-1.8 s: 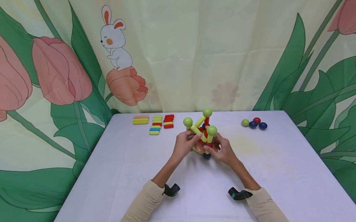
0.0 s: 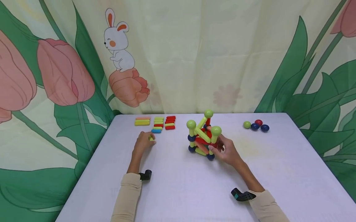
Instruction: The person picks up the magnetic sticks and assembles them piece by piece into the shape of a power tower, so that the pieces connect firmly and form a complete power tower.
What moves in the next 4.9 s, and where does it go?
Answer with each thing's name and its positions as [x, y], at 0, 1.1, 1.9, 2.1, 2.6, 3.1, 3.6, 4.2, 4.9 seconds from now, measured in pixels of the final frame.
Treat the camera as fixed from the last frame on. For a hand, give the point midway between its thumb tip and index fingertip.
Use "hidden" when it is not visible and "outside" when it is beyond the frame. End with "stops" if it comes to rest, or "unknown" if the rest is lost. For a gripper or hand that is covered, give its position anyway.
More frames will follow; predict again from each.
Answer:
short lime stick: [151, 139] [190, 113] [200, 118] stops
short light blue stick: [156, 131] [156, 131] [156, 131] [156, 131] [156, 131] [156, 131] [158, 131] [171, 123] [199, 121]
left hand: [156, 141] [193, 112] [204, 118] [204, 119] [196, 113] [174, 124] [159, 133] [172, 125] [200, 122]

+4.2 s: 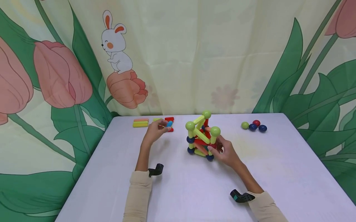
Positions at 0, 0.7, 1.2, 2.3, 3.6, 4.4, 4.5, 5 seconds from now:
long lime stick: [202, 136] [202, 136] [202, 136] [202, 136] [212, 138] stops
short lime stick: [199, 120] [199, 120] [199, 120] [199, 120] [200, 126] [201, 129] stops
short light blue stick: [169, 124] [197, 122] [199, 123] [203, 129] [213, 130] stops
short red stick: [170, 130] [170, 130] [170, 130] [170, 130] [172, 133] [188, 109] [193, 108] [204, 112]
left hand: [171, 127] [199, 123] [201, 124] [205, 129] [173, 135] [191, 111] [196, 110] [205, 113]
right hand: [212, 144] [213, 144] [212, 144] [212, 144] [221, 136] stops

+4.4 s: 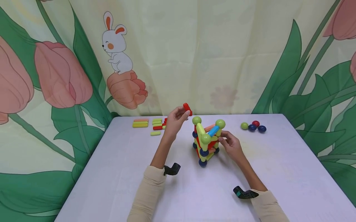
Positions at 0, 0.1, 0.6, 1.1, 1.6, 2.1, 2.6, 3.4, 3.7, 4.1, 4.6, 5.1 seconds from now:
short red stick: [187, 109] [192, 108] [203, 112] [210, 121] [208, 123] stops
short lime stick: [156, 133] [156, 133] [156, 133] [156, 133] [156, 133] [156, 133] [157, 133] [181, 120] [191, 111] [198, 112] stops
left hand: [191, 111] [195, 110] [204, 113] [211, 119] [207, 116] [174, 126] [158, 136] [183, 122] [193, 113] [200, 113] [199, 111] [170, 123]

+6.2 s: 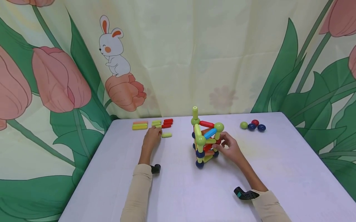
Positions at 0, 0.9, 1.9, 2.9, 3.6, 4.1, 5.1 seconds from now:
short lime stick: [195, 112] [195, 112] [195, 112] [203, 108] [206, 108] [204, 110] [204, 110]
short red stick: hidden [184, 124] [199, 131] [192, 123] stops
short lime stick: [167, 135] [167, 150] hidden [169, 151] [179, 158] [208, 139] [216, 125]
left hand: [162, 134] [187, 123] [203, 131] [172, 155] [181, 161] [211, 142] [210, 129]

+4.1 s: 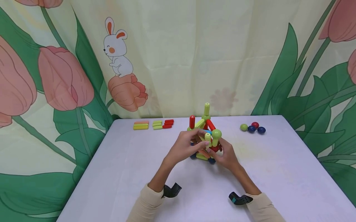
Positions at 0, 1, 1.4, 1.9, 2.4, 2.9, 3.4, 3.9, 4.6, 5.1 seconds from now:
short lime stick: [207, 139] [216, 126] stops
green ball: [244, 128] [244, 128] [244, 128] [241, 128] [235, 130] [223, 104] [206, 99] [203, 101] stops
left hand: [210, 141] [210, 128] [192, 127] [195, 133] stops
right hand: [211, 145] [223, 140] [241, 127] [242, 127] [236, 128] [223, 103] [207, 100] [208, 101] [245, 116] [252, 128]

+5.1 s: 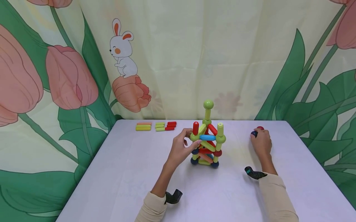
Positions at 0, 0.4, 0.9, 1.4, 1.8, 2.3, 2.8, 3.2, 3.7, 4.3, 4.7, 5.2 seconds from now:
short lime stick: [202, 129] [202, 129] [202, 129] [202, 129] [202, 129] hidden hidden hidden [200, 144] [206, 140] [207, 139] [208, 137]
short light blue stick: [207, 138] [207, 138] [207, 138] [207, 138] [207, 138] [210, 140] [211, 142] [211, 143] [215, 145] [215, 134] [215, 132] [214, 130]
short red stick: [212, 129] [212, 129] [212, 129] [212, 129] [212, 129] [212, 131] [211, 132] [210, 133] [209, 135] [205, 130] [204, 129] [203, 128]
short lime stick: [207, 115] [207, 115] [207, 115] [207, 115] [207, 115] [203, 116] [201, 118] [200, 120] [196, 126] [195, 127] stops
short red stick: [196, 128] [196, 128] [196, 128] [196, 128] [196, 128] [198, 134] [200, 136] [200, 139] [207, 145] [218, 138] [221, 134] [222, 130]
short lime stick: [220, 129] [220, 129] [220, 129] [220, 129] [220, 129] [222, 129] [222, 131] [222, 131] [222, 131] [216, 121] [213, 118] [209, 116]
green ball: [208, 105] [208, 105] [208, 105] [208, 105] [208, 105] [203, 107] [201, 108] [200, 110] [196, 116] [194, 118] stops
dark blue ball: [254, 134] [250, 134] [238, 121] [231, 112] [222, 117] [221, 118] [223, 120] [223, 120] [222, 121] [217, 111] [213, 108] [210, 106]
dark blue ball: [265, 135] [265, 135] [265, 135] [265, 135] [265, 135] [265, 135] [265, 135] [265, 135] [265, 135] [261, 137] [249, 132] [238, 114]
left hand: [200, 137] [200, 137] [200, 137] [200, 136] [200, 136] [201, 143] [195, 135] [201, 141] [202, 150] [201, 148] stops
right hand: [256, 133] [250, 134] [240, 120] [233, 112] [225, 118] [224, 119] [226, 122] [243, 114] [270, 129] [263, 136] [251, 131] [242, 116]

